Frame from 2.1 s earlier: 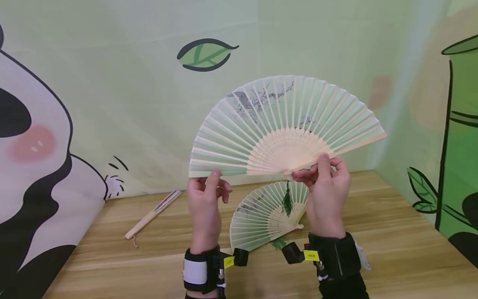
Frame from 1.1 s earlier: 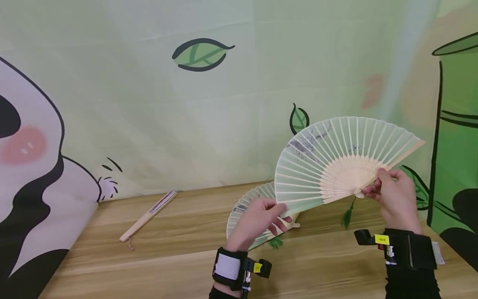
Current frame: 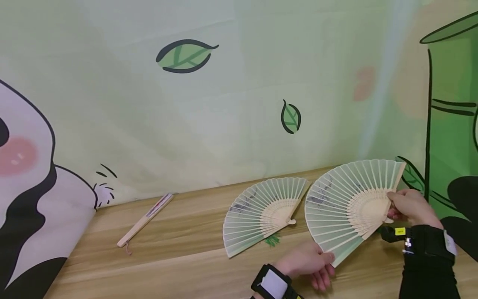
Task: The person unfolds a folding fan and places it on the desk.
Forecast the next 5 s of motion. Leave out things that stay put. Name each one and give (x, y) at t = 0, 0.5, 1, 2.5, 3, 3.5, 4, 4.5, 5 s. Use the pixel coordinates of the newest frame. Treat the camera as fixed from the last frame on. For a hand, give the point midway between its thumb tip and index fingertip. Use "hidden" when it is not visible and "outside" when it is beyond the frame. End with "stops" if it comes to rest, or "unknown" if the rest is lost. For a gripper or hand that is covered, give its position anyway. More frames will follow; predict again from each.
green folding fan: (354, 203) (351, 216) stops
white folding fan with red blossoms: (145, 220) (145, 220) (145, 220) (145, 220) (145, 220) (141, 217) (143, 218) (142, 222) (165, 223)
left hand: (323, 259) (322, 267) (318, 263) (239, 225) (159, 219) (141, 229) (140, 225) (143, 232) (167, 237)
right hand: (373, 194) (369, 206) unknown

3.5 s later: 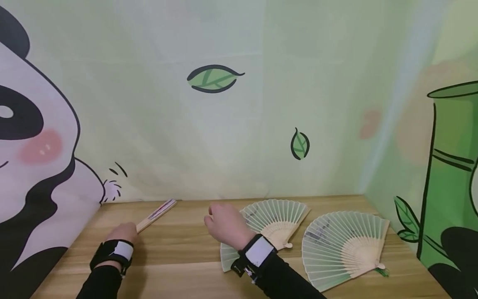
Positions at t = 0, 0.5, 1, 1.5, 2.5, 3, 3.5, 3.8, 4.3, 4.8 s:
white folding fan with red blossoms: (150, 219) (152, 221) (151, 225) (175, 230) (248, 204) (259, 202) (256, 201) (253, 201) (250, 193) (253, 187)
left hand: (142, 230) (143, 226) (145, 233) (168, 241) (241, 225) (257, 206) (256, 206) (252, 205) (247, 205) (246, 203)
right hand: (210, 214) (196, 224) (178, 232) (180, 234) (239, 205) (257, 203) (257, 205) (252, 204) (256, 200) (260, 196)

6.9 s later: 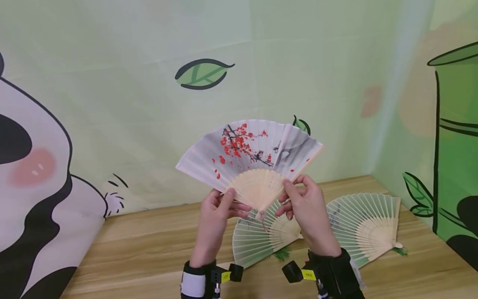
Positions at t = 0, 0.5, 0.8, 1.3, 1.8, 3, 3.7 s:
white folding fan with red blossoms: (255, 165) (255, 162) (255, 160) (262, 158) (263, 157) (200, 207) hidden
left hand: (233, 183) (233, 186) (232, 187) (238, 191) (219, 184) (145, 251) unknown
right hand: (280, 180) (285, 177) (286, 176) (296, 174) (296, 173) (231, 205) unknown

